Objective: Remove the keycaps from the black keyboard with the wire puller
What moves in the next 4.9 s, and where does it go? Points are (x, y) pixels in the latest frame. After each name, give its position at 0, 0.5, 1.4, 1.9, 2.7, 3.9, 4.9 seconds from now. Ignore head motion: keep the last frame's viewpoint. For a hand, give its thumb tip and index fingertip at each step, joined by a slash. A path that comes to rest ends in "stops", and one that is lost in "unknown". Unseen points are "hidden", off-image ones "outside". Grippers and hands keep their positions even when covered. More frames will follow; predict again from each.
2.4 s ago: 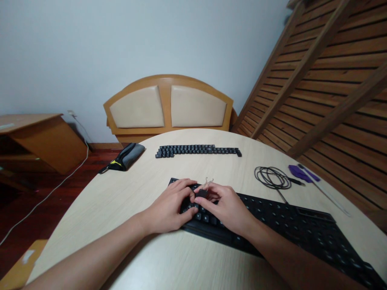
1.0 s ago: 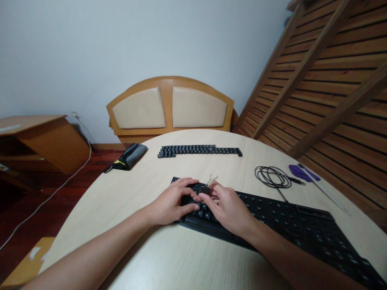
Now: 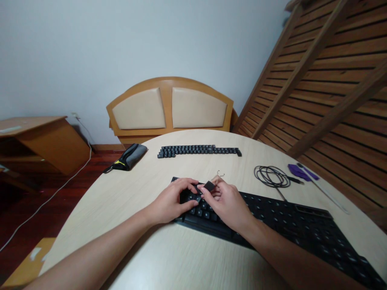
wire keycap puller with black grip: (209, 186) (210, 185) (211, 183) (213, 182) (209, 183) (210, 184) (214, 177)
black keycap: (198, 199) (199, 198) (199, 200) (196, 197) (175, 155) (173, 155) (178, 156)
left hand: (196, 202)/(197, 195) (198, 203)/(199, 197) (198, 203)/(199, 200) (196, 199)/(200, 196) (178, 155)/(180, 153) (176, 157)/(178, 154) (195, 188)/(199, 180)
right hand: (202, 189)/(206, 192) (203, 188)/(207, 191) (202, 187)/(207, 188) (204, 185)/(209, 187) (202, 187)/(206, 188) (202, 187)/(206, 190) (206, 181)/(207, 175)

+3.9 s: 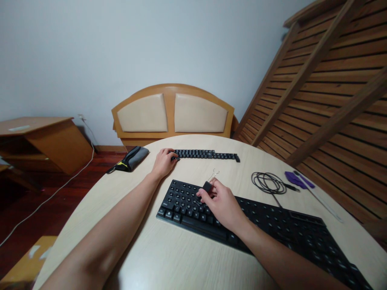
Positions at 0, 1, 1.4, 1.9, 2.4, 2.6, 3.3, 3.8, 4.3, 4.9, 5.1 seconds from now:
wire keycap puller with black grip: (207, 187) (211, 181) (207, 185) (206, 186) (203, 191) (202, 193) (203, 192) (205, 190) (209, 186) (211, 187) (212, 185)
left hand: (176, 160)/(178, 158) (194, 191)/(198, 183) (190, 196)/(197, 185) (193, 204)/(195, 199) (195, 208)/(197, 193) (195, 209)/(199, 194) (196, 208)/(200, 202) (198, 208)/(200, 204) (197, 205)/(199, 197) (197, 201)/(194, 196) (197, 202)/(194, 198)
right hand: (200, 190)/(204, 193) (204, 184)/(205, 179) (201, 189)/(200, 184) (200, 190)/(198, 187) (197, 196)/(194, 193) (196, 198)/(193, 194) (196, 196)/(197, 201) (199, 194)/(199, 198) (201, 189)/(203, 192) (202, 189)/(205, 191) (202, 187)/(206, 189)

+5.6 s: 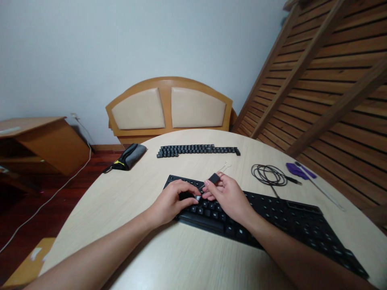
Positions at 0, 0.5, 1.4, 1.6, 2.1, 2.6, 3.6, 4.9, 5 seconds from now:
wire keycap puller with black grip: (214, 179) (214, 177) (212, 181) (212, 181) (212, 181) (211, 181) (211, 181) (204, 185) (203, 186)
black keycap: (198, 198) (196, 188) (179, 155) (178, 154) (178, 155) (177, 155) (181, 155) stops
left hand: (198, 200)/(201, 197) (195, 192)/(198, 186) (181, 157)/(183, 154) (180, 157)/(182, 153) (179, 156)/(181, 154) (179, 157)/(181, 153) (194, 193)/(197, 179) (199, 204)/(200, 186) (199, 204)/(199, 188)
right hand: (202, 180)/(208, 184) (203, 180)/(208, 183) (202, 183)/(206, 186) (201, 183)/(205, 186) (201, 183)/(206, 187) (201, 184)/(204, 187) (203, 184)/(203, 184) (198, 191)/(193, 187) (198, 192)/(194, 189)

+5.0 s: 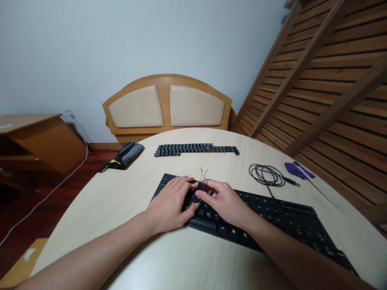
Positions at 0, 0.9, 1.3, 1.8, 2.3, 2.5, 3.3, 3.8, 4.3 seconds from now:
right hand: (196, 192)/(192, 190) (197, 191)/(195, 197) (197, 190)/(195, 195) (198, 188)/(195, 192) (200, 184)/(199, 191) (199, 185)/(200, 193) (199, 186)/(196, 191) (197, 190)/(193, 194) (197, 192)/(193, 195)

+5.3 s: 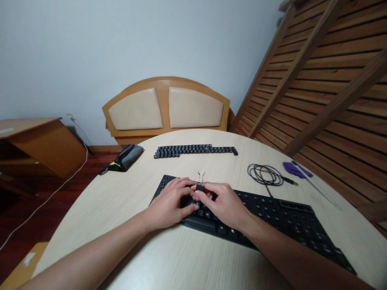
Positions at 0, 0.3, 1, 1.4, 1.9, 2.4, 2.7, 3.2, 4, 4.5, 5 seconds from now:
wire keycap puller with black grip: (200, 188) (199, 190) (202, 188) (206, 181) (209, 179) stops
black keycap: hidden hidden (199, 203) (200, 201) (199, 199) (199, 201) (199, 203) (201, 204) (182, 152) (182, 154) (179, 155)
left hand: (196, 207)/(200, 198) (197, 208)/(202, 197) (198, 206)/(202, 203) (198, 205)/(204, 198) (197, 201)/(198, 192) (197, 203)/(202, 200) (200, 204)/(204, 201) (200, 205)/(205, 203) (183, 154)/(185, 152) (182, 156)/(184, 155) (181, 157)/(183, 154)
right hand: (196, 192)/(193, 196) (195, 195)/(192, 197) (197, 191)/(194, 193) (199, 184)/(197, 186) (201, 181)/(201, 181) stops

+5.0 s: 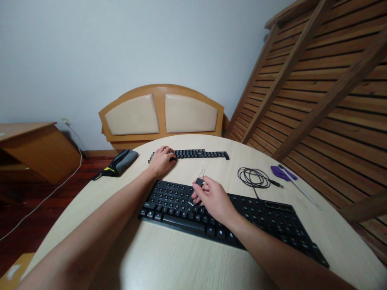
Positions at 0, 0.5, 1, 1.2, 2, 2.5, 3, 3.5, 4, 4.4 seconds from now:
wire keycap puller with black grip: (200, 182) (199, 182) (199, 182) (202, 181) (196, 186) (196, 185) (192, 190) (191, 191) (195, 189) (194, 189)
black keyboard: (236, 218) (236, 218) (236, 218) (236, 218) (228, 217) stops
left hand: (175, 161)/(177, 159) (175, 161)/(177, 159) (177, 161)/(178, 157) (181, 182)/(185, 175) (184, 205)/(188, 200) (187, 213)/(188, 205) (188, 211)/(193, 199) (189, 211)/(193, 203) (189, 211)/(189, 206) (188, 211)/(188, 206)
right hand: (193, 185)/(193, 187) (193, 185)/(193, 187) (193, 184)/(193, 187) (194, 182)/(196, 185) (190, 189)/(188, 190) (190, 188)/(187, 188) (186, 195)/(183, 195) (184, 196)/(185, 198) (187, 192)/(186, 198) (188, 192)/(187, 200)

